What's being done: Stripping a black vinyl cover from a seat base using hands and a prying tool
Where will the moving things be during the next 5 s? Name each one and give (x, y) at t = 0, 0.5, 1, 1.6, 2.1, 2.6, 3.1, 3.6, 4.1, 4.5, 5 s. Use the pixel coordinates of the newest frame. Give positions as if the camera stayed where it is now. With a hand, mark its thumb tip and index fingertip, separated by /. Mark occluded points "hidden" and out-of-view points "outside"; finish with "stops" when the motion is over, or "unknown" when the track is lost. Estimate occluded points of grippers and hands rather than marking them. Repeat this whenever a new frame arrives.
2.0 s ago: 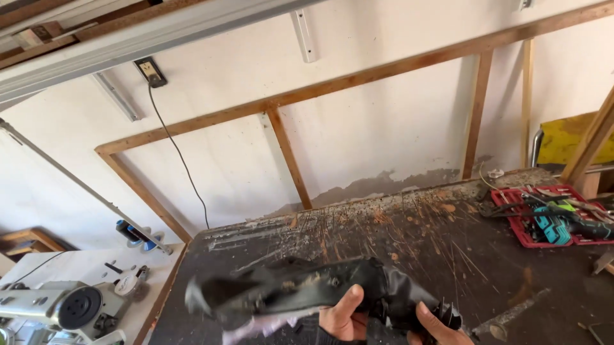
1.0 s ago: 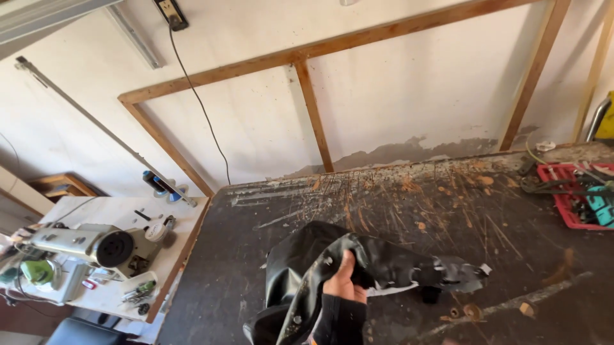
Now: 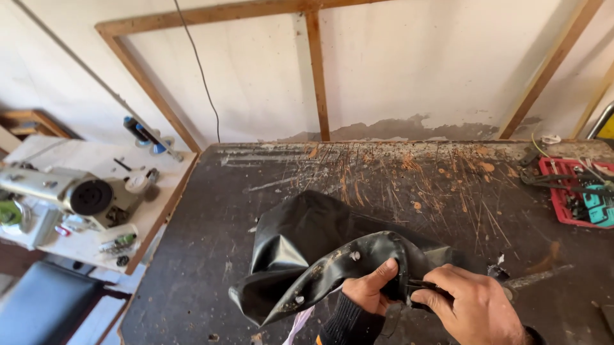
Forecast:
small dark metal prying tool: (425, 286) (420, 284) (415, 286) (419, 282) (420, 278) (418, 279) (417, 274) (416, 275) (418, 276) stops
left hand: (395, 259)/(395, 273) (394, 262)/(395, 267) (391, 265)/(402, 271) (394, 270)/(401, 280) (394, 272)/(397, 273) (395, 273)/(396, 277) (396, 278)/(400, 284) (396, 277)/(396, 290) (398, 282)/(392, 295) (399, 283)/(391, 300) (397, 286)/(392, 287)

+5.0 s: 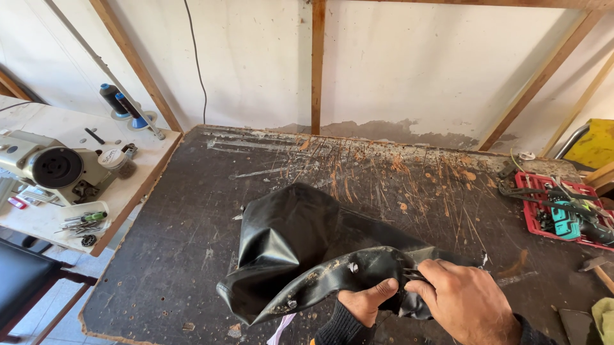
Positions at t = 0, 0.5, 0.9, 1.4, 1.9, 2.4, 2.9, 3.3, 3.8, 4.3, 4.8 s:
black vinyl seat cover: (328, 249) (326, 250) (326, 249) (326, 250) (326, 251) (333, 261) (326, 277) (328, 279) (327, 279) (323, 278) (320, 277)
small dark metal prying tool: (414, 274) (403, 281) (411, 270) (407, 271) (404, 279) (394, 316) (399, 332) (396, 341) outside outside outside
left hand: (398, 279)/(388, 280) (392, 281)/(387, 274) (388, 275)/(389, 274) (389, 279)/(388, 270) (391, 287)/(395, 268) (372, 297)/(374, 290) outside/(372, 330) outside outside outside/(366, 341) outside/(354, 337)
right hand: (409, 286)/(432, 282) (404, 290)/(417, 285) (404, 284)/(425, 277) (401, 283)/(422, 277) (400, 293)/(415, 280) (393, 326)/(406, 323) outside/(404, 329) outside/(404, 340) outside outside outside

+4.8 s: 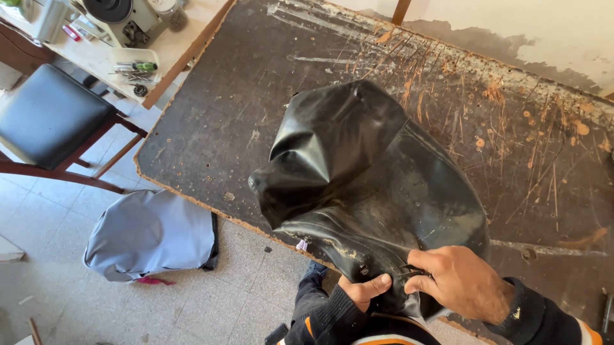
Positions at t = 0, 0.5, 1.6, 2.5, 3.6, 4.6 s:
black vinyl seat cover: (372, 190) (372, 189) (366, 186) (362, 183) stops
small dark metal prying tool: (414, 271) (414, 274) (392, 275) (379, 278) (374, 280) (364, 273)
left hand: (390, 274)/(393, 255) (389, 276)/(389, 257) (370, 277)/(369, 261) (364, 280)/(364, 261) (351, 279)/(352, 271) (349, 279)/(350, 268)
right hand: (402, 288)/(426, 274) (402, 290)/(428, 278) (386, 289)/(406, 275) (380, 288)/(389, 274) (373, 291)/(387, 281) (362, 283)/(379, 273)

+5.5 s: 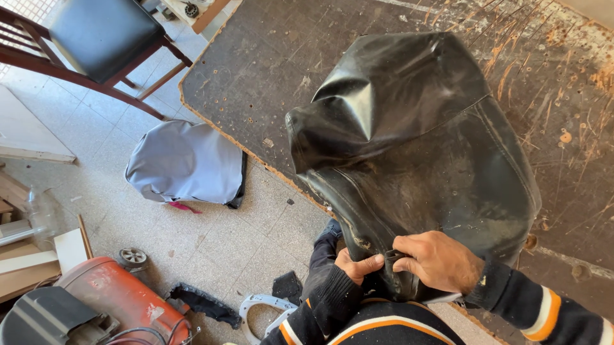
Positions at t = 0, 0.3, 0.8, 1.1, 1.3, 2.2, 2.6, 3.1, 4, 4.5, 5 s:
black vinyl seat cover: (417, 158) (417, 156) (414, 152) (413, 152) (412, 153) (412, 153) (413, 153) (412, 150) stops
small dark metal prying tool: (395, 255) (391, 260) (382, 259) (384, 247) (385, 245) (386, 245) (383, 245) (375, 249) (375, 239) stops
left hand: (383, 257)/(386, 247) (382, 260)/(383, 253) (367, 245)/(366, 239) (367, 245)/(368, 240) (368, 246)/(370, 239) (370, 246)/(369, 238) (370, 246)/(372, 239) (358, 235)/(359, 230) stops
right hand: (393, 265)/(412, 260) (391, 266)/(411, 263) (382, 266)/(400, 263) (382, 257)/(395, 250) (384, 256)/(398, 249) (385, 257)/(400, 248) (384, 257)/(394, 248) (377, 255)/(391, 252) (373, 248)/(390, 242) stops

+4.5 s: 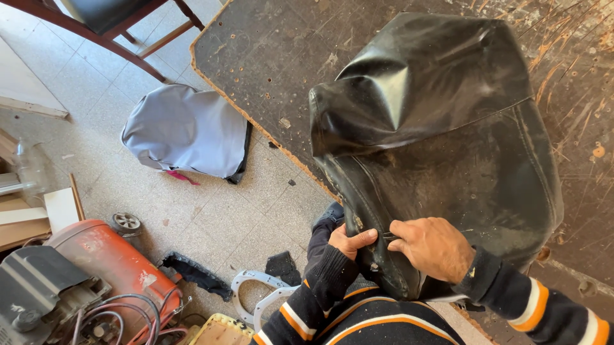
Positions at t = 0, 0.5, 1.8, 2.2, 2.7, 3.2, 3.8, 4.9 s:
small dark metal prying tool: (390, 236) (391, 238) (385, 226) (384, 227) (378, 235) (380, 214) (377, 216) (365, 224)
left hand: (375, 232)/(372, 225) (375, 234)/(372, 226) (377, 232)/(366, 223) (378, 232)/(368, 224) (380, 237)/(368, 231) (372, 221)/(363, 216) (370, 221)/(359, 218) (365, 226)/(352, 224)
right hand: (391, 246)/(408, 241) (389, 248)/(404, 241) (382, 234)/(394, 229) (378, 235)/(392, 228) (379, 237)/(383, 232) (375, 224)/(383, 216) (374, 225)/(384, 219) (367, 227)/(372, 224)

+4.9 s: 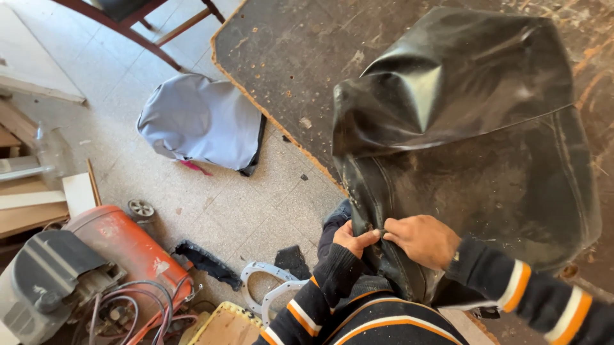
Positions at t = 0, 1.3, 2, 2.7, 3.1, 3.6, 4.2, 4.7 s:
small dark metal prying tool: (384, 232) (392, 216) (383, 218) (385, 201) (383, 201) (373, 202) (375, 185) (371, 186)
left hand: (381, 232)/(368, 230) (380, 218)/(368, 214) (376, 207)/(364, 201) (372, 202)/(363, 197) (370, 202)/(361, 198) (372, 204)/(363, 199) (363, 189)/(356, 184) (364, 190)/(355, 185)
right hand: (386, 236)/(390, 232) (386, 223)/(398, 221) (382, 221)/(389, 222) (377, 208)/(390, 208) (376, 209)/(387, 209) (374, 205)/(380, 204) (369, 194)/(381, 191) (366, 193)/(376, 188)

